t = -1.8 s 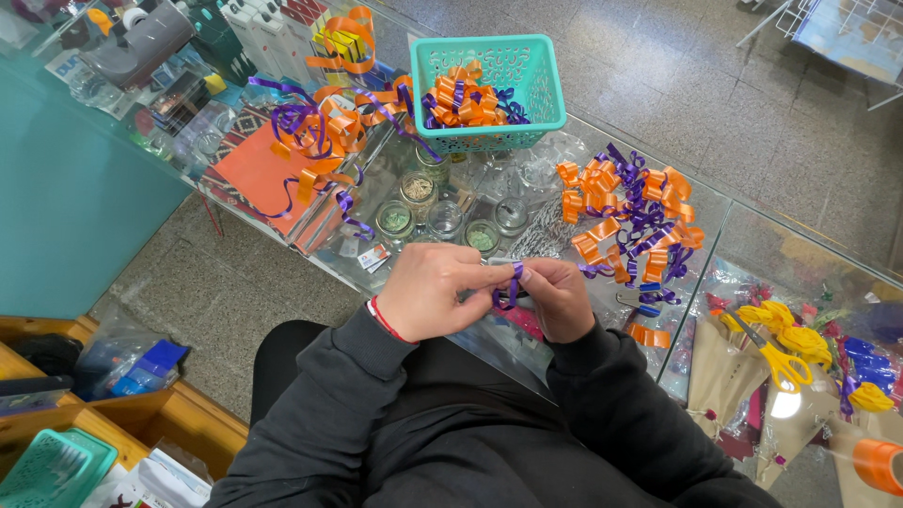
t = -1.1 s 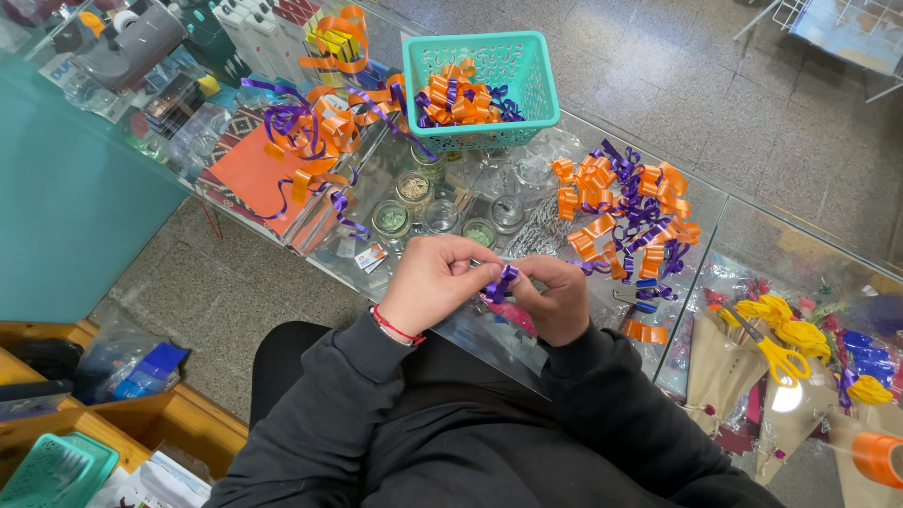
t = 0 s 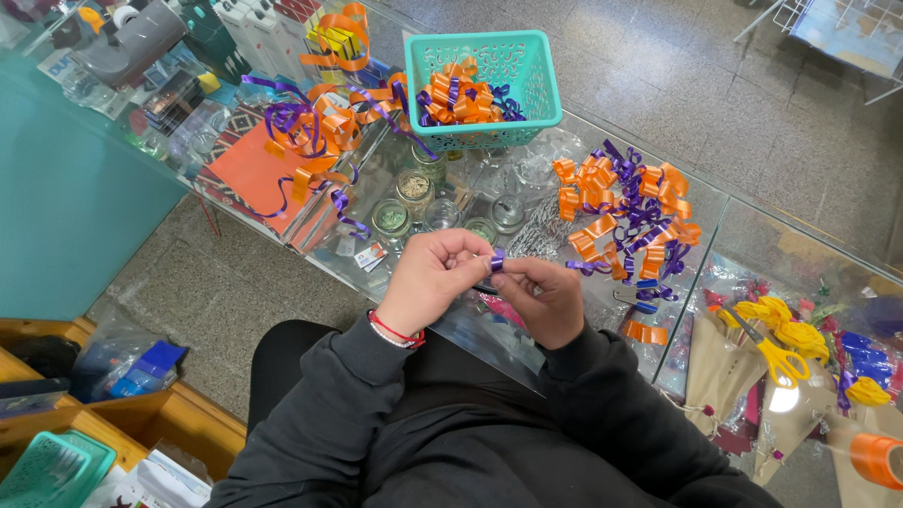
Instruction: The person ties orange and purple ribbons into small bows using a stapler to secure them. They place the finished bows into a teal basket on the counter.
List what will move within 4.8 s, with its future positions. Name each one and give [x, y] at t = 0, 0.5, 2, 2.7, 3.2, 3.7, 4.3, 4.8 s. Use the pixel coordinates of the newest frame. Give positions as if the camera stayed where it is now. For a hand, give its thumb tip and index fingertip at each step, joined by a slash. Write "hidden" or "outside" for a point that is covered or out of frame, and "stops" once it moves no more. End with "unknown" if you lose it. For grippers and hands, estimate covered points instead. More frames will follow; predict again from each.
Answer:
purple ribbon: [497, 262] [501, 256] [499, 274] [497, 286] [498, 276] [495, 273] [495, 279] [501, 279]
left hand: [492, 263]/[497, 258] [489, 266]/[493, 261] [495, 276]/[497, 268] [498, 281]/[501, 277] [495, 273]/[497, 267] [489, 269]/[490, 264] [500, 269]/[497, 259] [499, 271]/[497, 261]
right hand: [494, 276]/[496, 266] [509, 270]/[518, 224] [505, 274]/[529, 222] [504, 267]/[499, 267] [508, 269]/[502, 267] stops

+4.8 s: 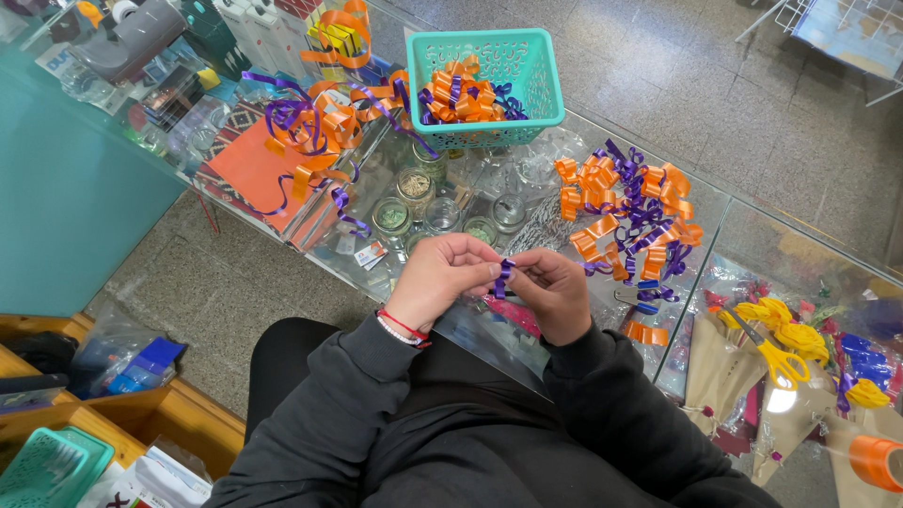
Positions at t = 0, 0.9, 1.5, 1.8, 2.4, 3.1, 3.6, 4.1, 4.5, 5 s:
purple ribbon: [502, 278] [484, 263] [461, 253] [446, 254] [448, 262] [444, 264] [432, 231] [462, 112] hidden hidden
black and silver stapler: hidden [505, 280] [495, 266] [487, 271] [487, 277] [483, 282] [478, 275] [470, 282] [473, 281] [474, 275]
left hand: [501, 270]/[498, 260] [480, 257]/[482, 251] [459, 247]/[461, 239] [439, 248]/[441, 236] [436, 257]/[443, 248] [438, 260]/[449, 246] [427, 228]/[436, 216] [450, 115]/[453, 117] [480, 105]/[485, 103] [362, 136]/[370, 126]
right hand: [502, 269]/[505, 259] [483, 290]/[494, 244] [482, 284]/[494, 244] [479, 293]/[486, 250] [476, 299]/[484, 260] [471, 306]/[477, 263] [472, 296]/[478, 253] [467, 305]/[470, 262] [468, 304]/[470, 261] [478, 297]/[481, 253]

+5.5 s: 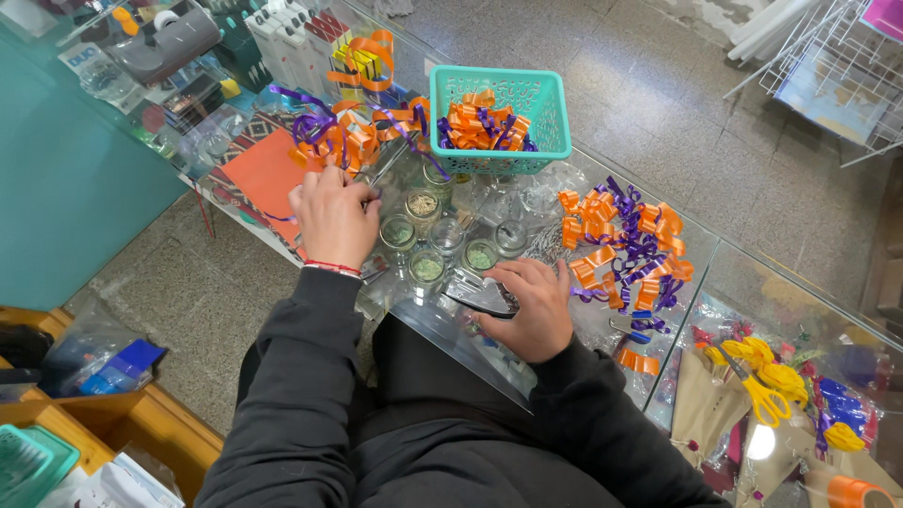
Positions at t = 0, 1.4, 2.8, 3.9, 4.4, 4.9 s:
black and silver stapler: [478, 295] [522, 305] stops
purple ribbon: hidden [581, 253] [531, 260] [528, 285] stops
left hand: [374, 205]/[370, 200] [509, 281]/[512, 283] [500, 274]/[502, 271] [522, 283]/[524, 275] [526, 279]/[530, 267] [519, 280]/[528, 281]
right hand: [479, 319]/[485, 278] [537, 275]/[530, 278] [525, 281]/[532, 282] [518, 281]/[520, 290] [532, 281]/[525, 294] [538, 281]/[525, 291]

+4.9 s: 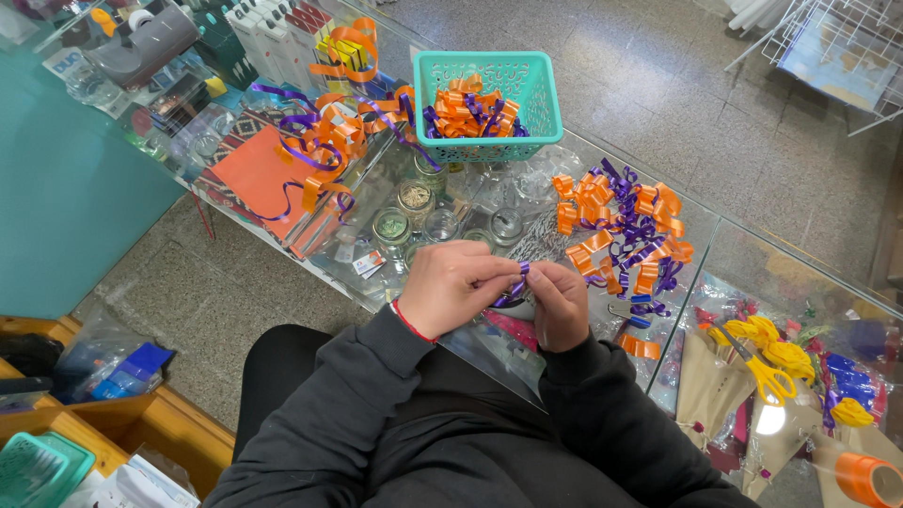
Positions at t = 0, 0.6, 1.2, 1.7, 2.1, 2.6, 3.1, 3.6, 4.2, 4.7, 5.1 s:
left hand: [510, 270]/[518, 270] [492, 276]/[512, 280] [506, 267]/[513, 265] [512, 277]/[517, 265] [513, 276]/[518, 266] [509, 274]/[511, 268] [505, 275]/[507, 273] [506, 270]/[505, 273] [506, 276]/[507, 276] [500, 264]/[502, 266] [507, 260]/[509, 263]

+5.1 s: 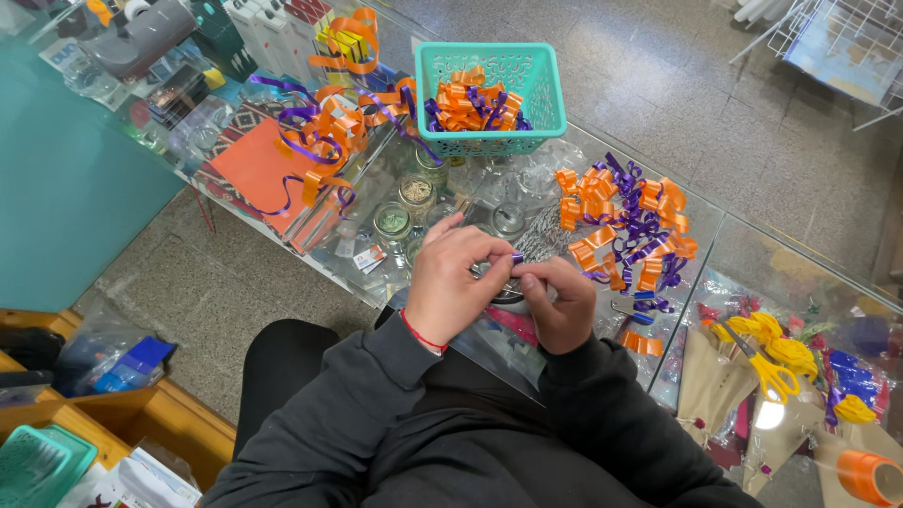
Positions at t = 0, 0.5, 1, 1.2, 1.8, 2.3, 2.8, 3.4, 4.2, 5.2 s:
purple ribbon: [515, 261] [521, 273] [519, 251] [523, 240] [527, 241] [524, 255] [517, 252] [511, 238] [518, 249] [513, 266]
left hand: [509, 257]/[511, 259] [519, 268]/[521, 268] [525, 298]/[522, 299] [522, 296]/[522, 296] [512, 276]/[513, 277] [502, 268]/[502, 270] [503, 272]/[506, 269] [497, 268]/[496, 266] [505, 274]/[504, 274] [507, 272]/[511, 270]
right hand: [523, 275]/[512, 271] [525, 267]/[513, 287] [536, 259]/[525, 258] [529, 262]/[524, 256] [522, 269]/[519, 270] [519, 271]/[513, 276] [519, 272]/[512, 275] [521, 268]/[521, 259] [523, 265]/[535, 260] [513, 265]/[510, 259]

